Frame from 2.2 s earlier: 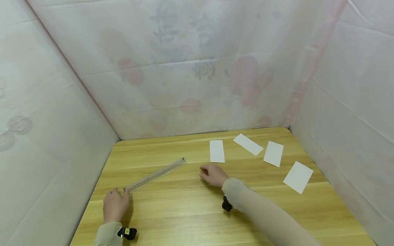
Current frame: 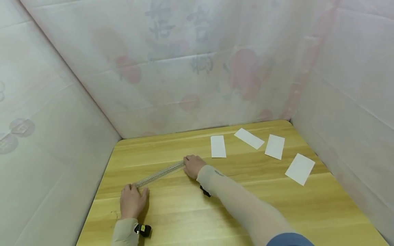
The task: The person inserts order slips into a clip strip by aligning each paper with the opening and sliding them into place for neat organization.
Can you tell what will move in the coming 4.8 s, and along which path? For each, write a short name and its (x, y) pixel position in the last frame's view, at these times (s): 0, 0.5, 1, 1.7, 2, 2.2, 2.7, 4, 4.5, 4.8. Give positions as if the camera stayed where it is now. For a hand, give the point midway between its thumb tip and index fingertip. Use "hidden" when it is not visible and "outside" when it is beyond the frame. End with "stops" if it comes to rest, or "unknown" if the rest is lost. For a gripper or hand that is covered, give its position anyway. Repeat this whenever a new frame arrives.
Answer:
clear plastic clip strip: (160, 174) (166, 177) (172, 179) (171, 178) (171, 178) (171, 178) (172, 178) (213, 168) (220, 164) (219, 163)
left hand: (145, 188) (150, 189) (155, 190) (155, 190) (155, 189) (154, 190) (155, 188) (190, 174) (195, 168) (193, 164)
right hand: (189, 165) (196, 171) (202, 175) (201, 175) (201, 175) (201, 176) (203, 173) (249, 158) (257, 155) (257, 156)

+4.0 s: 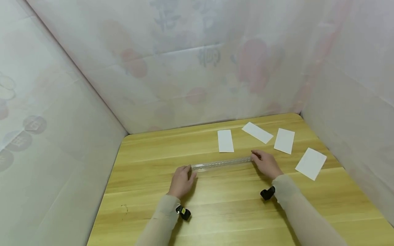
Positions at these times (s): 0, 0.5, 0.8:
left hand: (198, 170) (204, 164) (201, 159)
right hand: (258, 154) (266, 150) (266, 152)

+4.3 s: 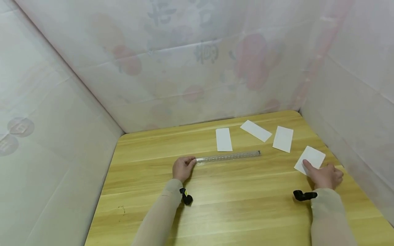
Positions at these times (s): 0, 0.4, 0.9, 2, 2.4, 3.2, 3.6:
right hand: (326, 164) (321, 167) (323, 166) (321, 166) (321, 166) (319, 166) (318, 164)

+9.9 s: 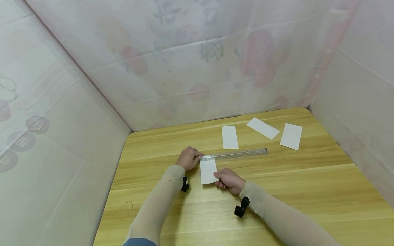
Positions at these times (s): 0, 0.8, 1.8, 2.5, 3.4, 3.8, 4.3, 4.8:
white paper order slip: (209, 171) (211, 170) (212, 170) (213, 167) (214, 167) (213, 166) (215, 167) (219, 166)
right hand: (220, 178) (223, 178) (224, 175) (224, 167) (227, 166) (226, 166) (228, 166) (231, 166)

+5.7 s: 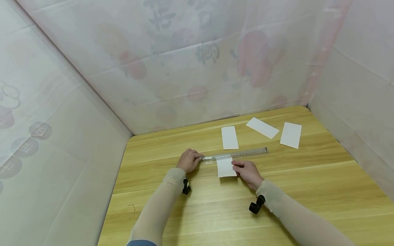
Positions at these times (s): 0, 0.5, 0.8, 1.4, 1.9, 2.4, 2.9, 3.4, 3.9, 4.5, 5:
white paper order slip: (226, 166) (229, 166) (229, 168) (230, 169) (230, 170) (231, 168) (233, 166) (236, 166) stops
right hand: (239, 165) (241, 165) (242, 165) (243, 171) (244, 171) (247, 169) (249, 168) (252, 167) (249, 167) (249, 165) (250, 164)

